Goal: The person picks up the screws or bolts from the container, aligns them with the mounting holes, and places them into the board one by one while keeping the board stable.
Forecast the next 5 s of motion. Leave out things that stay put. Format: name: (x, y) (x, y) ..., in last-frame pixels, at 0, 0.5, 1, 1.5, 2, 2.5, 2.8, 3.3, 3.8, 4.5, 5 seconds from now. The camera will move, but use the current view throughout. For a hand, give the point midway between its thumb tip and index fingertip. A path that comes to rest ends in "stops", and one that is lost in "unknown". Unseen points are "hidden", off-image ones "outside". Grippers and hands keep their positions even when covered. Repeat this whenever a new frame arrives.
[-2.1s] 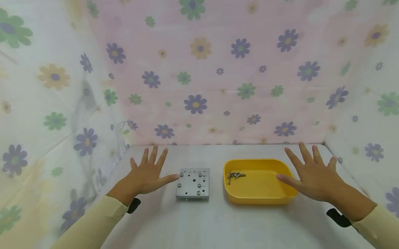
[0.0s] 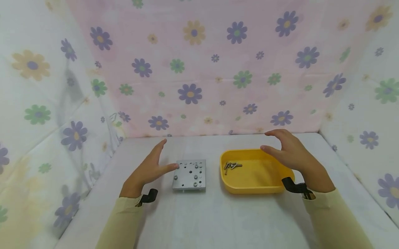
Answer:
left hand: (168, 152) (171, 164) (172, 172) (175, 173) stops
right hand: (259, 141) (248, 144) (244, 147) (242, 150) (236, 152) (235, 156) (234, 158) (233, 162) stops

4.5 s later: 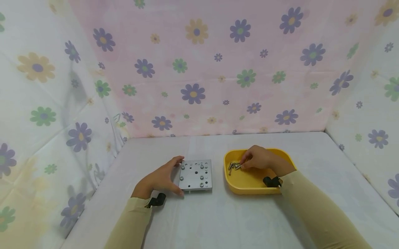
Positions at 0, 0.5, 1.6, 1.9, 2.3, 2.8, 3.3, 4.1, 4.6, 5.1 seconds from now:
small silver screw: (238, 167) (240, 167) (238, 152) (234, 154) (226, 153) (216, 159) (209, 164) (197, 172) (191, 181) (189, 183)
right hand: (237, 166) (237, 164) (236, 148) (231, 150) (224, 150) (213, 157) (206, 162) (193, 171) (187, 179) (185, 181)

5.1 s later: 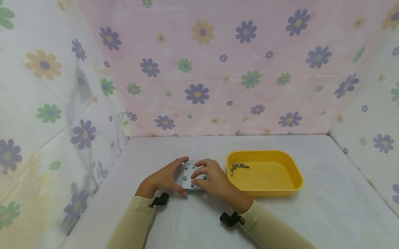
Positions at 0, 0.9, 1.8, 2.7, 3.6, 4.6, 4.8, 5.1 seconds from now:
right hand: (188, 181) (186, 182) (186, 182) (187, 184) (188, 186) (192, 176) (194, 172) (202, 164)

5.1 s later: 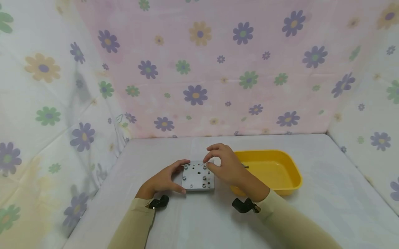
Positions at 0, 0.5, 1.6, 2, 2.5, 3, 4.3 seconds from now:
right hand: (201, 164) (209, 159) (228, 153) (232, 154) (237, 152) (237, 154) (235, 167)

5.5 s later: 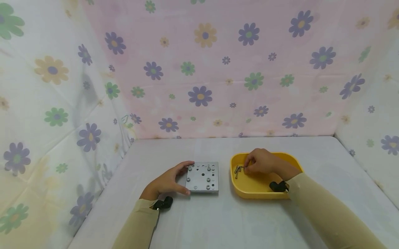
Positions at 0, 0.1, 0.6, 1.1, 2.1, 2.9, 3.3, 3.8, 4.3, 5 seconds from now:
silver socket-head bolt: hidden hidden (247, 165) (244, 154) (235, 158) (222, 167) (214, 168) (204, 167) (202, 170) (201, 172)
right hand: (241, 170) (241, 169) (239, 162) (240, 153) (231, 155) (217, 165) (210, 167) (199, 164) (197, 168) (196, 170)

